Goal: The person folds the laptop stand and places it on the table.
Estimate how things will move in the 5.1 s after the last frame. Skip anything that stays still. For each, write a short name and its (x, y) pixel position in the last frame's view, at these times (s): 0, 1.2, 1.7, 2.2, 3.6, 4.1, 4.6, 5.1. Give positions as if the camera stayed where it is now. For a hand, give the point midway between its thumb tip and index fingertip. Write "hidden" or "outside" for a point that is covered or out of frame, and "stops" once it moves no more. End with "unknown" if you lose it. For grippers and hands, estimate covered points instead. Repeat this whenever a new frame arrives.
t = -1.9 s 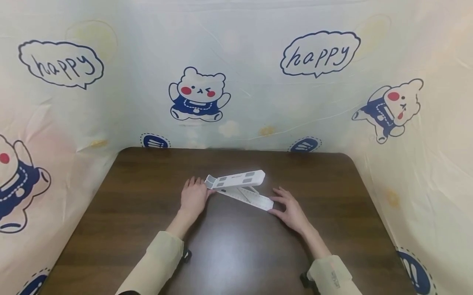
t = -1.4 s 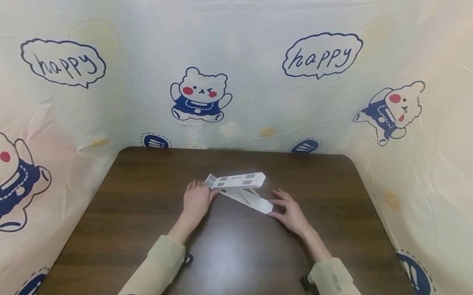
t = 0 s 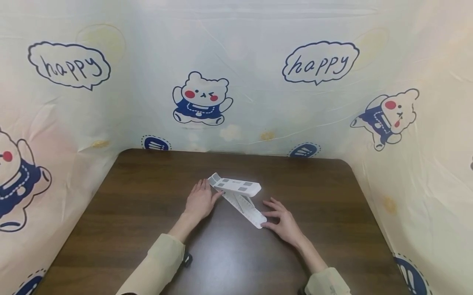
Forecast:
left hand: (207, 187) (211, 193) (215, 196) (217, 199) (224, 213) (224, 216) stops
right hand: (254, 219) (250, 221) (247, 223) (245, 225) (238, 227) (237, 227) (235, 229) (233, 228)

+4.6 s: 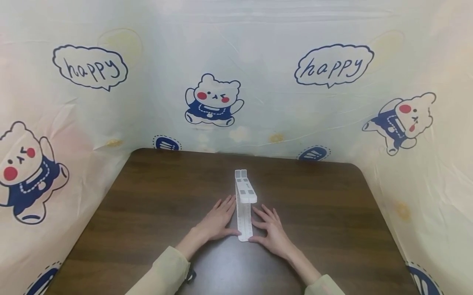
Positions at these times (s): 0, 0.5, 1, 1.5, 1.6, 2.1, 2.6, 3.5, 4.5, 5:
left hand: (232, 218) (232, 219) (232, 220) (231, 217) (228, 209) (235, 194) (237, 183) (237, 175) (233, 194) (234, 205)
right hand: (243, 230) (241, 229) (241, 229) (243, 226) (248, 217) (249, 197) (247, 184) (248, 176) (246, 198) (244, 205)

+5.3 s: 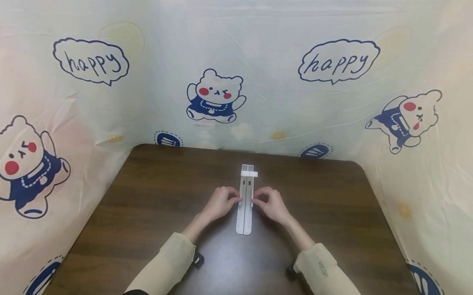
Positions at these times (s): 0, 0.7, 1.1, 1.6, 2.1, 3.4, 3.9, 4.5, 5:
left hand: (234, 200) (236, 196) (237, 190) (237, 187) (238, 184) (238, 177) (238, 168) (239, 166) (238, 160)
right hand: (246, 200) (246, 195) (246, 192) (247, 187) (247, 184) (247, 177) (249, 170) (249, 168) (251, 164)

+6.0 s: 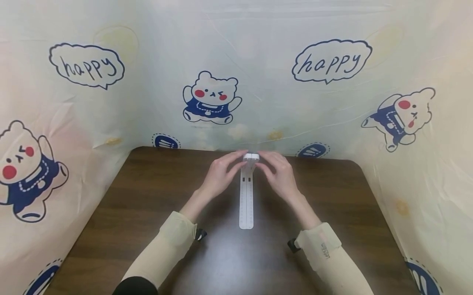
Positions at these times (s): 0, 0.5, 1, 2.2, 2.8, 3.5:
left hand: (240, 158) (238, 161) (238, 173) (236, 206) (236, 217) (236, 219)
right hand: (250, 158) (249, 162) (248, 174) (245, 208) (243, 222) (243, 222)

